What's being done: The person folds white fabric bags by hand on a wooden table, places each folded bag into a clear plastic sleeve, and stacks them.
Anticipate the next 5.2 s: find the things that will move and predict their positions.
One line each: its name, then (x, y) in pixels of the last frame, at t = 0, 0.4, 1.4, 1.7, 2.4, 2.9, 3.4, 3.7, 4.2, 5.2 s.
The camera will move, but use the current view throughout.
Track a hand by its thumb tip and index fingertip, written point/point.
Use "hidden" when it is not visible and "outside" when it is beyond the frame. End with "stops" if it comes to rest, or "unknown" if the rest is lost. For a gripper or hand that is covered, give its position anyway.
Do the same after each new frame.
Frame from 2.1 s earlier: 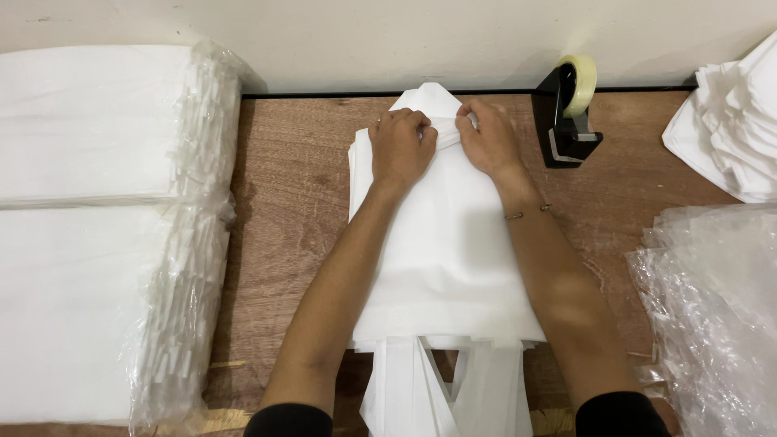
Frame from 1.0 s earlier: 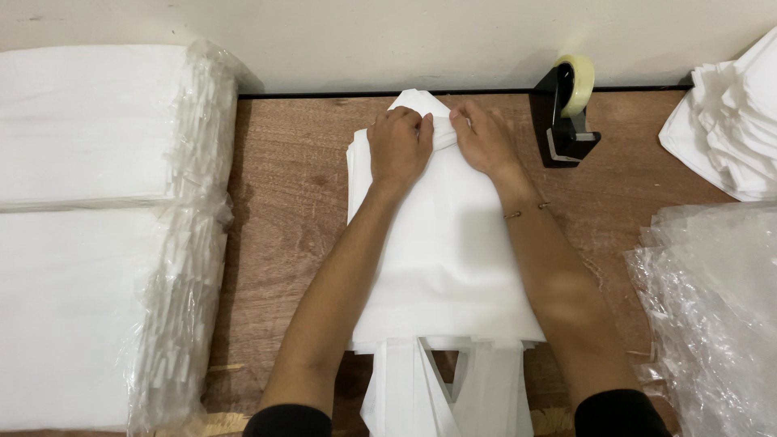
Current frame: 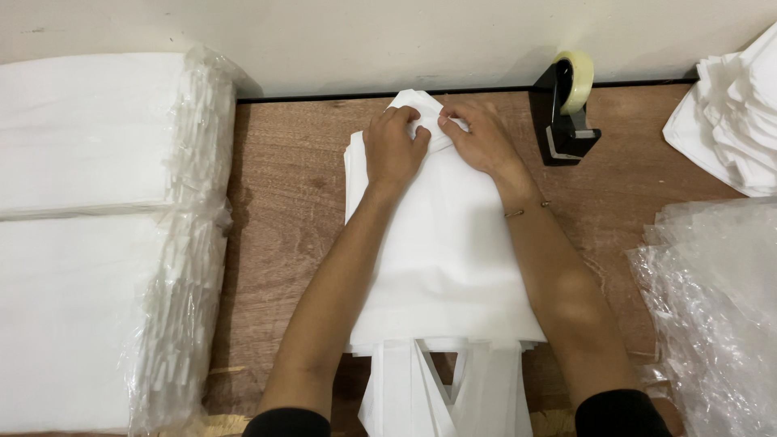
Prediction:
left hand: (419, 129)/(418, 118) (422, 130)/(400, 96) (421, 130)/(419, 115) (422, 130)/(420, 118) stops

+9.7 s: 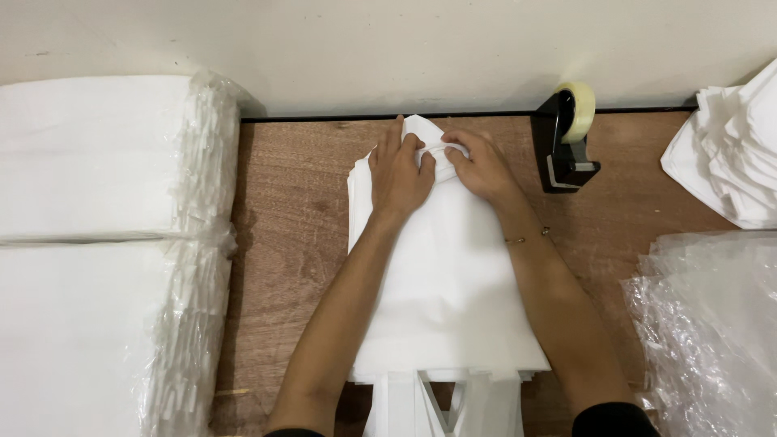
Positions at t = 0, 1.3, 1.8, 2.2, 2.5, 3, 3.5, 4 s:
left hand: (427, 157)/(422, 151) (425, 153)/(419, 138) (425, 165)/(423, 157) (423, 167)/(422, 160) (422, 166)/(421, 158) (424, 165)/(420, 155) (426, 167)/(409, 130) (425, 172)/(419, 155)

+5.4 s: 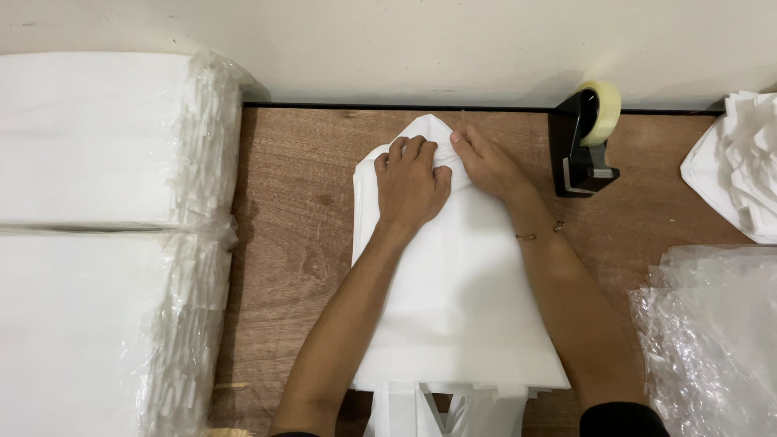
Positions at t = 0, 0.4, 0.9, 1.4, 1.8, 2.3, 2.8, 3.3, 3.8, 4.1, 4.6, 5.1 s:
left hand: (439, 172)/(435, 149) (439, 172)/(434, 149) (440, 171)/(433, 141) (437, 174)/(435, 152) (437, 171)/(434, 151) (424, 151)/(418, 146) (444, 174)/(440, 159) (338, 164)/(330, 140) (339, 206)/(351, 181) (348, 282)/(350, 247) (365, 289)/(357, 248) (368, 288)/(358, 246)
right hand: (453, 135)/(454, 148) (455, 140)/(457, 134) (455, 148)/(451, 152) (458, 139)/(452, 145) (461, 136)/(450, 153) (477, 115)/(451, 129) (441, 159)/(438, 128) (570, 179)/(566, 152) (543, 225)/(530, 191) (545, 302)/(537, 259) (536, 310)/(541, 264) (538, 314)/(537, 270)

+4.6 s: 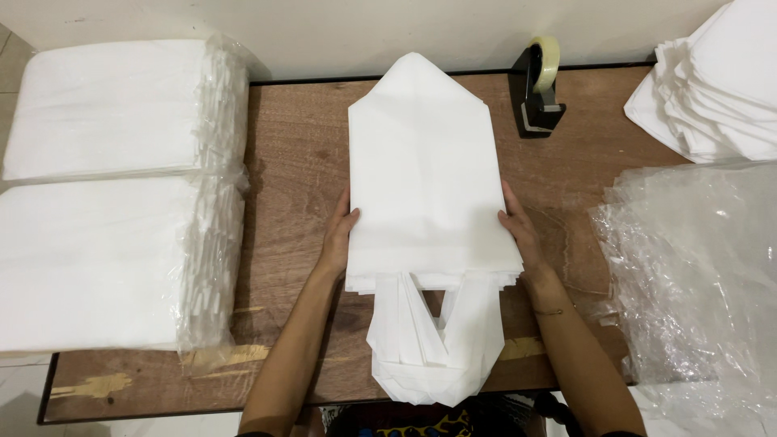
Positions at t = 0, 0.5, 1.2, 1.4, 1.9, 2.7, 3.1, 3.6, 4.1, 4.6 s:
stack of white fabric bags: (427, 211) (429, 213) (429, 208) (429, 209) (430, 209) (471, 196) (484, 193) (500, 194) stops
left hand: (357, 212)/(348, 184) (359, 212)/(350, 184) (347, 193)/(344, 169) (351, 193)/(345, 167) (362, 200)/(352, 167) (406, 186)/(394, 156) (422, 186)/(410, 157) (444, 182)/(429, 154) (441, 175)/(425, 143) (439, 175)/(424, 145)
right hand: (500, 211)/(503, 180) (501, 214)/(500, 186) (512, 204)/(506, 181) (508, 202)/(504, 178) (503, 204)/(502, 177) (547, 193)/(542, 167) (561, 187)/(556, 162) (582, 188)/(577, 163) (574, 178)/(569, 154) (577, 128)/(621, 102)

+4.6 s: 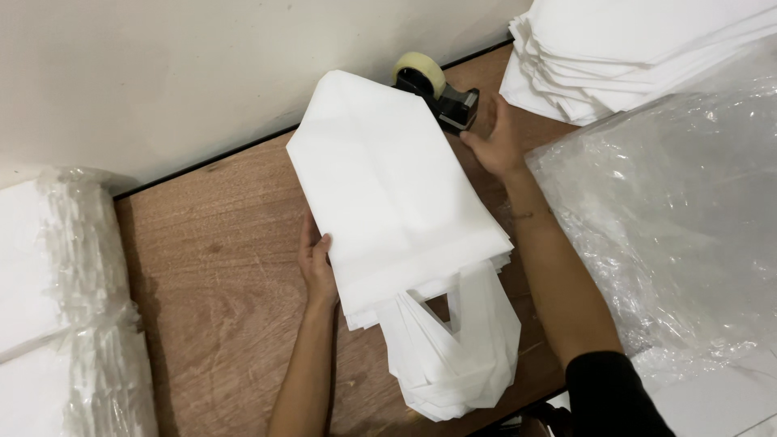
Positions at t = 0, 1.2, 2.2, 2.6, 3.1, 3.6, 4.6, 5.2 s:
stack of white fabric bags: (399, 226) (402, 223) (408, 219) (436, 205) (438, 212) (437, 216) (456, 211) (456, 211)
black tape dispenser: (437, 95) (475, 78) (486, 80) stops
clear plastic sleeve: (670, 218) (670, 218) (670, 218) (670, 218) (670, 218) (670, 218) (716, 233) (715, 233)
left hand: (331, 237)/(308, 208) (529, 102)/(486, 86) (344, 228)/(319, 201) (376, 215)/(343, 186) (385, 199)/(342, 165) (521, 215)/(521, 168) (668, 229)/(715, 156) (673, 237)/(699, 196)
right hand: (455, 137)/(487, 98) (481, 103)/(516, 84) (473, 193)/(466, 168) (506, 186)/(494, 157) (492, 195)/(501, 150) (585, 258)/(592, 224) outside outside

